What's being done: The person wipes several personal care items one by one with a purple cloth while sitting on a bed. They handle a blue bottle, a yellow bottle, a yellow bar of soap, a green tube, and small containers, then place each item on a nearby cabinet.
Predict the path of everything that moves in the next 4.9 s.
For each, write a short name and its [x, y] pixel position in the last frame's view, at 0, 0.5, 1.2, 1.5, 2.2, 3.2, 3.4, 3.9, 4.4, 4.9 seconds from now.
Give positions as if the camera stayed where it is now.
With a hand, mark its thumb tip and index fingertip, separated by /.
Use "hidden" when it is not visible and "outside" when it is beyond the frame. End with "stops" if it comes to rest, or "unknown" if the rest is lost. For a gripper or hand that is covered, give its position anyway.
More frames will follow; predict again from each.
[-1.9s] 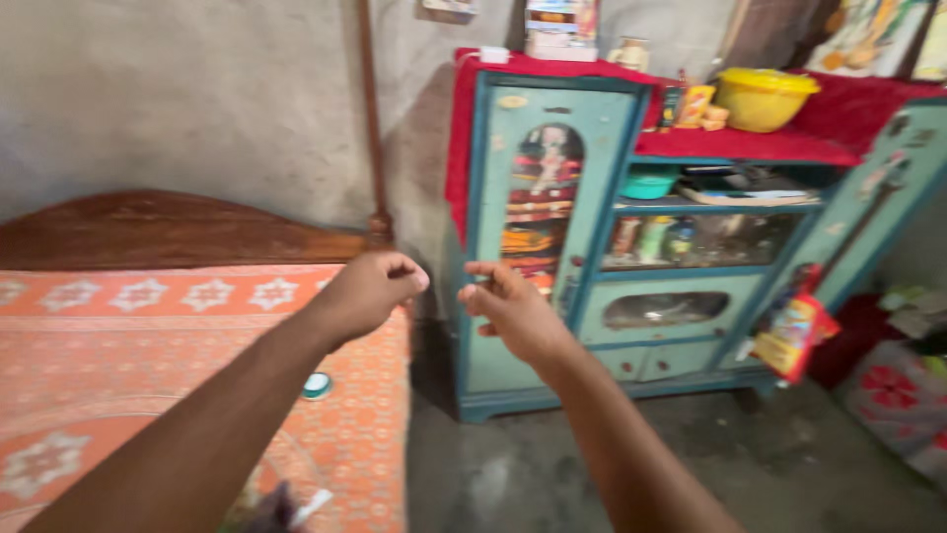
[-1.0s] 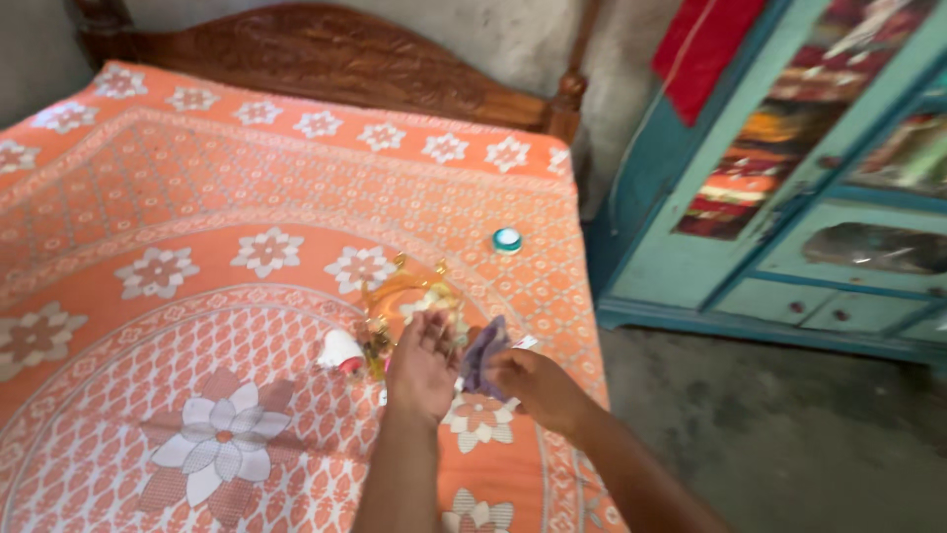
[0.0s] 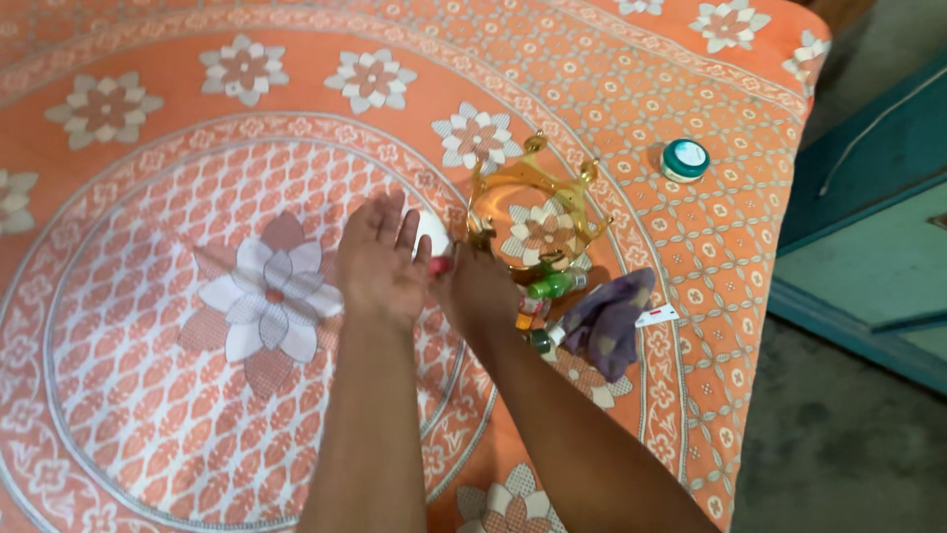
small round jar with teal lid: [684, 160] [684, 160] [684, 160] [684, 160] [684, 160] [665, 142] [664, 159] [696, 304] [678, 308] [618, 275]
purple cloth: [608, 321] [608, 321] [608, 290] [616, 286] [641, 284] [641, 284] [641, 284] [641, 284] [632, 307] [625, 324]
white plug-in vaporizer with refill bottle: [429, 240] [436, 279] [468, 294] [433, 240] [510, 182] [531, 179] [542, 185] [629, 331] [612, 341] [598, 337]
left hand: [361, 211]/[380, 202] [376, 200]/[375, 192] [479, 268]/[410, 245] [449, 239]/[414, 221] [489, 185]/[471, 176] [517, 198]/[487, 185] [524, 201]/[494, 184] [644, 314]/[624, 297] [640, 271]/[633, 272] [557, 236]/[593, 239]
right hand: [433, 271]/[455, 262] [492, 310]/[487, 321] [570, 304]/[628, 284] [597, 300]/[622, 284] [642, 229]/[662, 215] [644, 178]/[678, 136] [642, 178]/[680, 146] [662, 322]/[710, 295] [640, 331]/[677, 306] [624, 321]/[630, 306]

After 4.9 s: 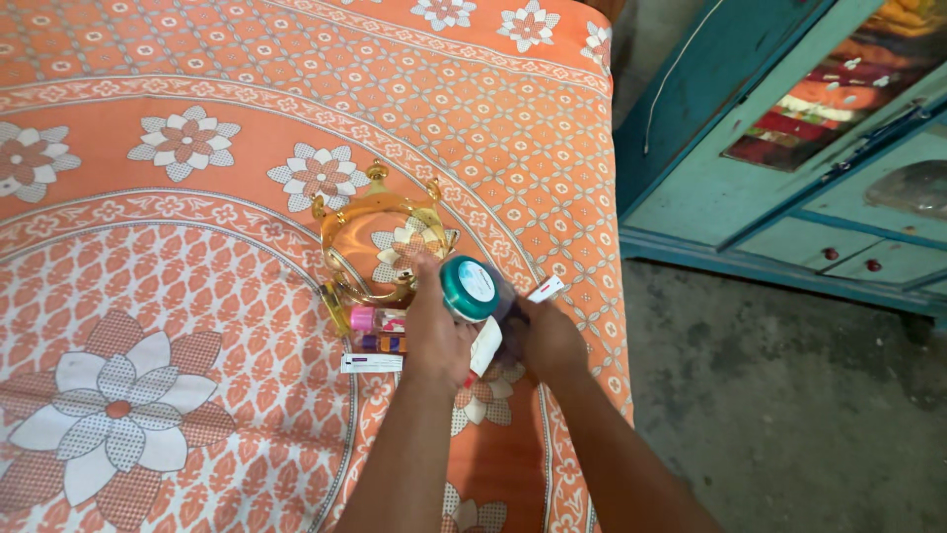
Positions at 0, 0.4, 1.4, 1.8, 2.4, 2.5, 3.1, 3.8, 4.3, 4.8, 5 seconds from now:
small round jar with teal lid: [469, 287] [464, 287] [506, 316] [525, 329] [571, 366] [579, 373] stops
purple cloth: [512, 326] [522, 313] [511, 335] [536, 353] [563, 358] [576, 349] [512, 298] [502, 308] [537, 322] [546, 309] [557, 329]
white plug-in vaporizer with refill bottle: [482, 348] hidden hidden hidden [498, 324] [492, 304] [498, 264] [486, 274] [507, 293] [509, 296] [507, 307]
left hand: [418, 260]/[458, 254] [420, 258]/[453, 245] [475, 268]/[494, 258] [497, 281]/[509, 280] [500, 342]/[486, 302] [512, 315]/[482, 289] [483, 272]/[486, 252] [470, 259]/[484, 269] [536, 293]/[522, 271] [538, 296]/[507, 278] [522, 288]/[519, 291]
right hand: [513, 321]/[516, 305] [551, 294]/[539, 288] [509, 284]/[500, 286] [564, 299]/[542, 311] [573, 330]/[593, 312] [586, 322]/[601, 308] [508, 302]/[526, 267] [497, 310]/[507, 280] [529, 295]/[525, 282] [529, 300]/[543, 308] [564, 296]/[569, 287]

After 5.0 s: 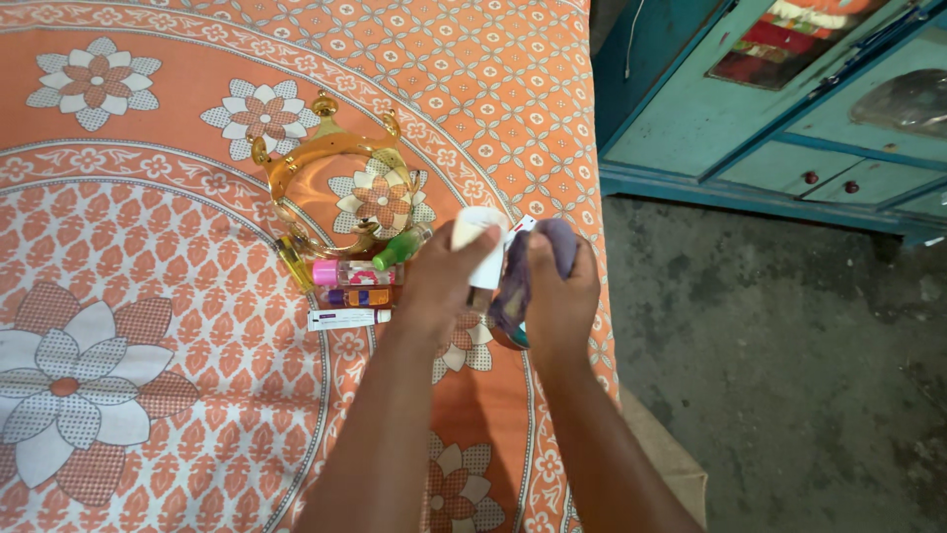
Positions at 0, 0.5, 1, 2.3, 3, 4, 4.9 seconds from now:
small round jar with teal lid: [516, 336] [516, 336] [516, 336] [516, 336] [902, 248] hidden hidden
purple cloth: [530, 272] [511, 255] [511, 264] [512, 201] [562, 216] hidden hidden
white plug-in vaporizer with refill bottle: [478, 252] [477, 235] [444, 230] [451, 226] [729, 147] hidden hidden
left hand: [493, 229]/[491, 233] [463, 208]/[488, 215] [446, 208]/[443, 205] [462, 227]/[451, 204] [766, 133]/[712, 111] unknown
right hand: [539, 235]/[544, 226] [496, 235]/[494, 235] [495, 245]/[506, 233] [501, 211]/[542, 152] [736, 289]/[815, 213] unknown

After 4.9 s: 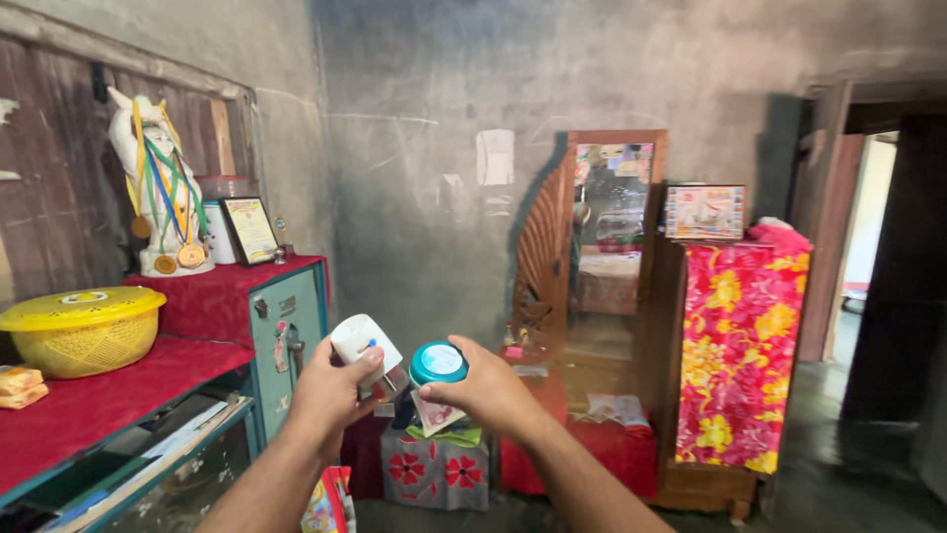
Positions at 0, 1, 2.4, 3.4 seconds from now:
small round jar with teal lid: [438, 366] [186, 305] hidden [69, 361]
white plug-in vaporizer with refill bottle: [368, 352] [94, 306] [57, 341] [56, 334]
left hand: [378, 354]/[363, 338] [111, 299]/[86, 293] [73, 346]/[43, 323] [49, 330]/[39, 328]
right hand: [424, 393]/[454, 338] [183, 321]/[179, 299] [68, 335]/[41, 325] [84, 339]/[84, 321]

